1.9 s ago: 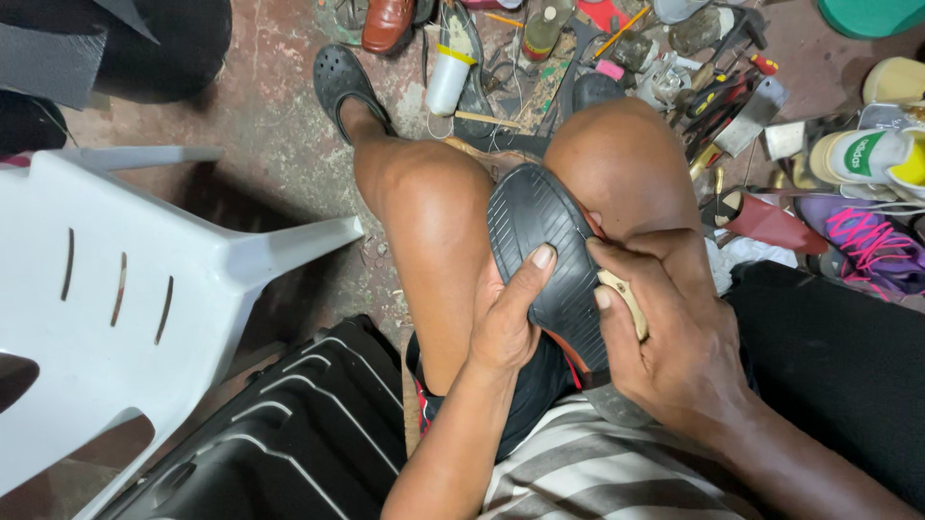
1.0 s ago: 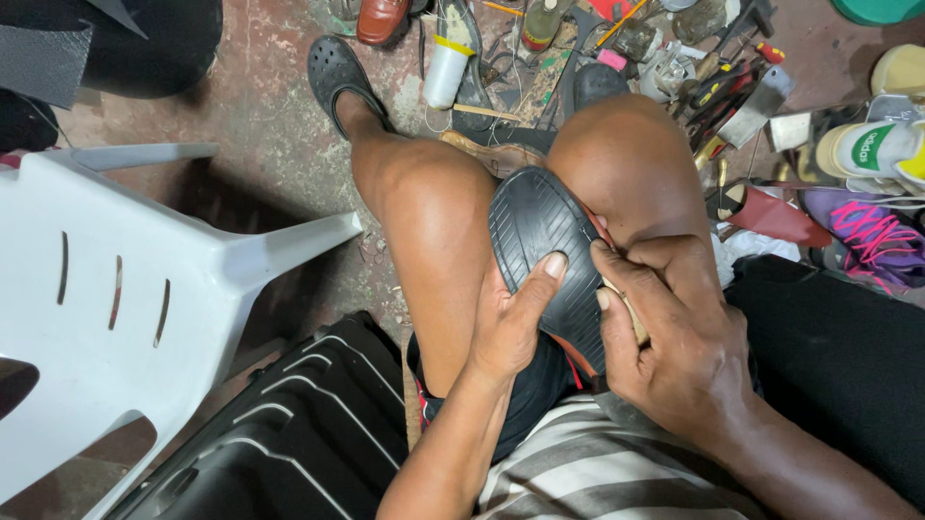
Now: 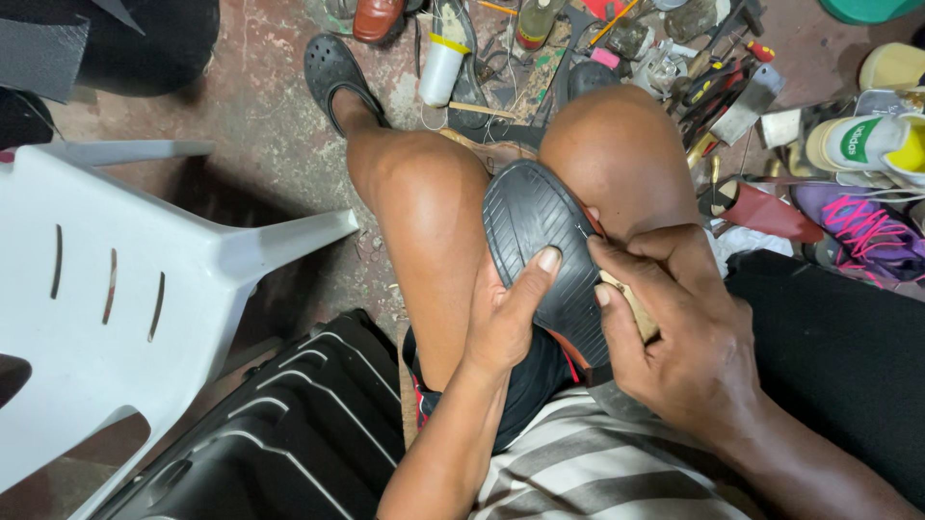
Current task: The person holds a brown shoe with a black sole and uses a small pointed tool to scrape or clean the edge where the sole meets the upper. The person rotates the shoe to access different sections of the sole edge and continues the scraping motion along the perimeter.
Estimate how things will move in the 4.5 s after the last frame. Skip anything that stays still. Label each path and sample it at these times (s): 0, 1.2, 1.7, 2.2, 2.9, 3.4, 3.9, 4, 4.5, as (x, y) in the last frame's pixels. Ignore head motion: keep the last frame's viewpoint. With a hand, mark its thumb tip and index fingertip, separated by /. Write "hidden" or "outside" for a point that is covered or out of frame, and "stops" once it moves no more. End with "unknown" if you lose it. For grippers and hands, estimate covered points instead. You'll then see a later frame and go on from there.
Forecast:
brown shoe with black sole: (562, 286) (574, 297) (560, 304) (543, 297) (521, 289) (487, 241) (597, 235) (621, 241) (667, 196)
pointed tool with wooden handle: (626, 299) (651, 281) (646, 255) (622, 248) (580, 205) (644, 266) (805, 190) (834, 154) (883, 35)
left hand: (553, 258)/(567, 216) (540, 283)/(550, 223) (527, 289)/(528, 236) (536, 303)/(532, 252) (480, 272)/(497, 230) (420, 249)/(433, 189) (352, 272)/(498, 194) (365, 229)/(515, 179) (597, 223)/(633, 165)
right hand: (607, 297)/(600, 244) (653, 289)/(636, 247) (601, 265)/(620, 232) (578, 260)/(597, 222) (560, 225)/(560, 201) (591, 326)/(612, 234) (710, 263)/(717, 144) (743, 244)/(730, 127) (785, 130)/(771, 10)

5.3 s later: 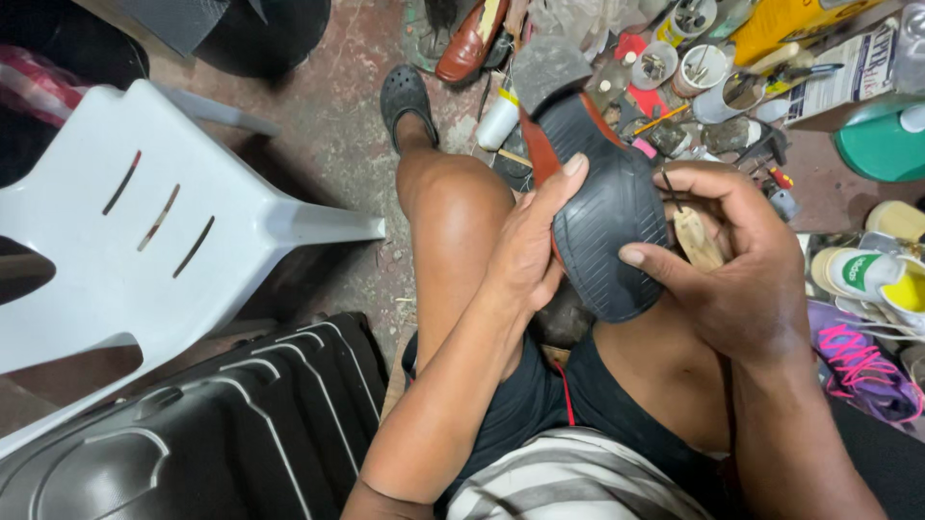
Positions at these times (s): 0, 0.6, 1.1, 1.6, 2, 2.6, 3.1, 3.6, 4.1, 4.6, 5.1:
brown shoe with black sole: (594, 191) (559, 195) (562, 193) (558, 189) (575, 204) (578, 225) (577, 229) (579, 227) (574, 230) stops
pointed tool with wooden handle: (692, 233) (628, 331) (633, 335) (639, 340) (642, 343) (658, 372) (648, 363) (638, 354) (635, 368) (633, 383) (643, 352)
left hand: (565, 168)/(597, 165) (514, 183)/(564, 183) (510, 186)/(566, 183) (510, 186)/(560, 180) (550, 230)/(572, 240) (608, 327)/(593, 310) (601, 328)/(593, 311) (591, 312)/(592, 293) (590, 316)/(583, 307) (587, 311)/(591, 293) (575, 300)/(577, 281)
right hand: (629, 253)/(667, 184) (607, 324)/(604, 294) (596, 315)/(592, 288) (588, 307)/(584, 279) (631, 327)/(625, 295) (649, 353)/(637, 324) (629, 359)/(626, 325) (642, 355)/(634, 317) (632, 378)/(629, 332) (626, 362)/(619, 316) (632, 344)/(624, 306)

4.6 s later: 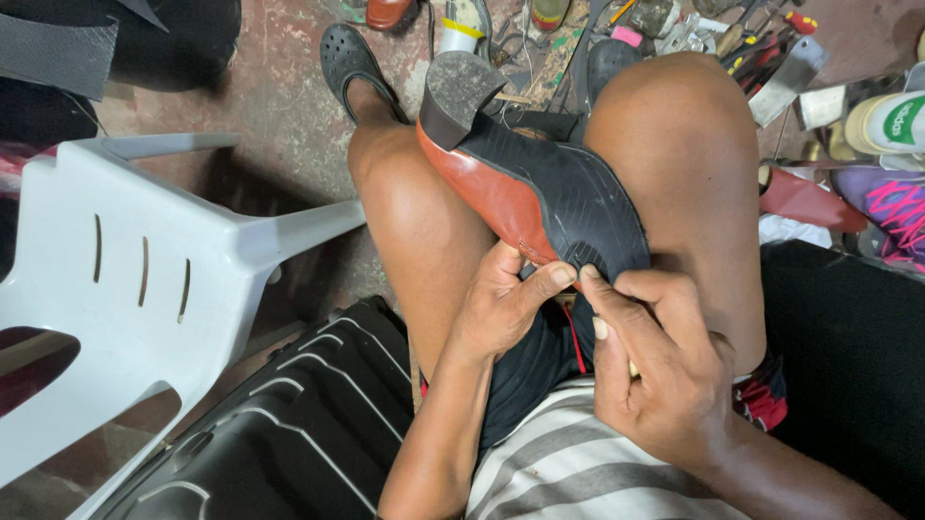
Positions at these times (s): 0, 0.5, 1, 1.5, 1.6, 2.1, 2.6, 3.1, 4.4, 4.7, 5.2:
brown shoe with black sole: (532, 179) (528, 182) (529, 180) (527, 172) (523, 171) (525, 168) (523, 170) (525, 180) (519, 188) (518, 182) (516, 168)
pointed tool with wooden handle: (619, 347) (621, 313) (613, 341) (602, 331) (605, 313) (613, 330) (593, 315) (599, 310) (641, 306) (657, 290) (608, 262)
left hand: (566, 270)/(568, 249) (551, 261)/(551, 238) (551, 259)/(554, 237) (550, 253)/(553, 228) (547, 251)/(550, 224) (547, 250)/(550, 229) (548, 244)/(547, 227) (527, 267)/(549, 221) (550, 266)/(559, 240) (557, 263)/(566, 238) (569, 253)/(567, 244)
right hand: (610, 324)/(589, 279) (610, 305)/(590, 268) (598, 317)/(583, 276) (584, 302)/(574, 263) (590, 300)/(580, 259) (596, 305)/(580, 267) (578, 294)/(566, 251) (612, 299)/(578, 267) (621, 307)/(607, 264) (603, 306)/(644, 252) (589, 252)/(601, 223)

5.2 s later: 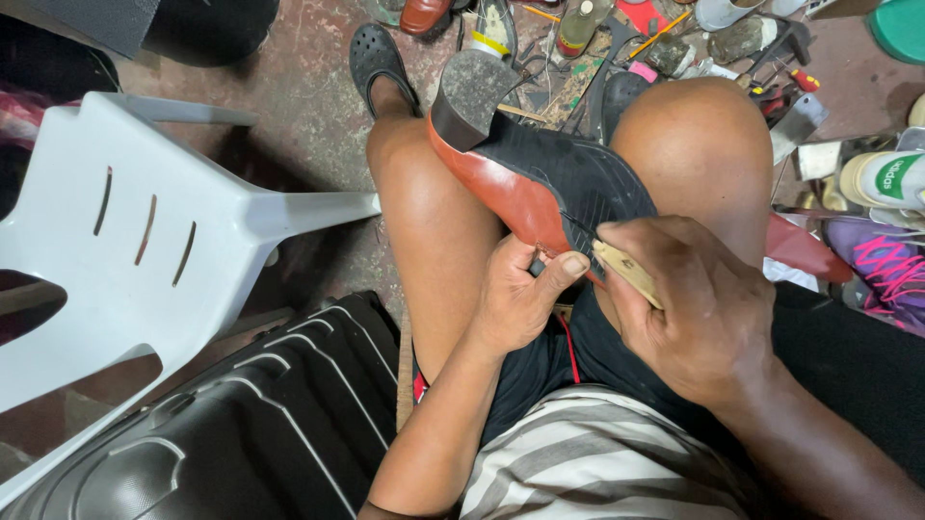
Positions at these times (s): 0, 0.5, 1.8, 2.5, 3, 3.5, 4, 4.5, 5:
pointed tool with wooden handle: (623, 269) (731, 195) hidden (664, 310) (625, 300) (626, 318) (626, 322) (626, 308) (626, 293)
left hand: (580, 261)/(577, 253) (539, 229)/(572, 232) (531, 235)/(556, 210) (541, 237)/(556, 237) (546, 234)/(561, 238) (539, 233)/(562, 239) (541, 237)/(564, 240) (542, 234)/(562, 237) (541, 228)/(561, 231)
right hand: (604, 259)/(623, 229) (692, 213)/(720, 162) (690, 314)/(697, 275) (672, 307)/(678, 274) (608, 290)/(603, 257) (603, 297)/(596, 265) (602, 288)/(595, 259) (597, 283)/(587, 254) (598, 274)/(589, 243)

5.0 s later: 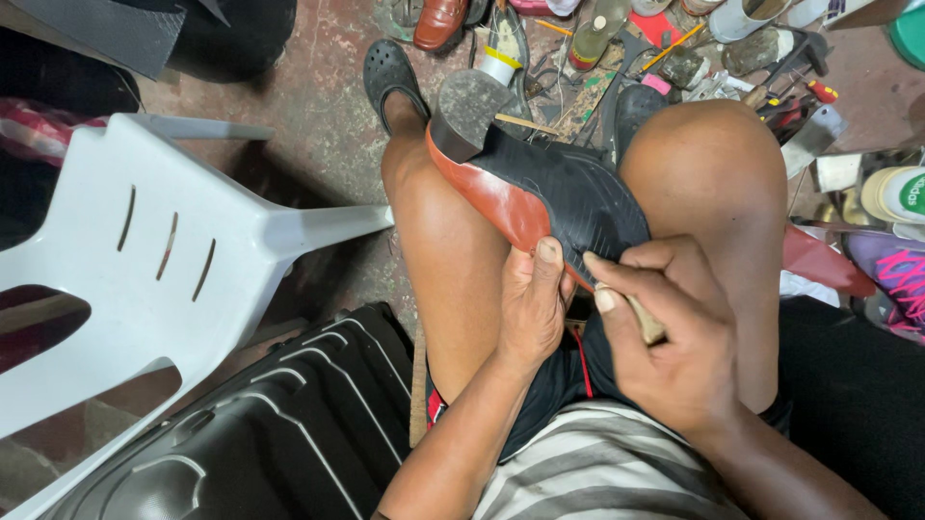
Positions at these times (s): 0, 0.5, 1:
pointed tool with wooden handle: (632, 311) (633, 339) (618, 326)
left hand: (547, 240)/(566, 242) (549, 244)/(569, 228) (552, 249)/(562, 219)

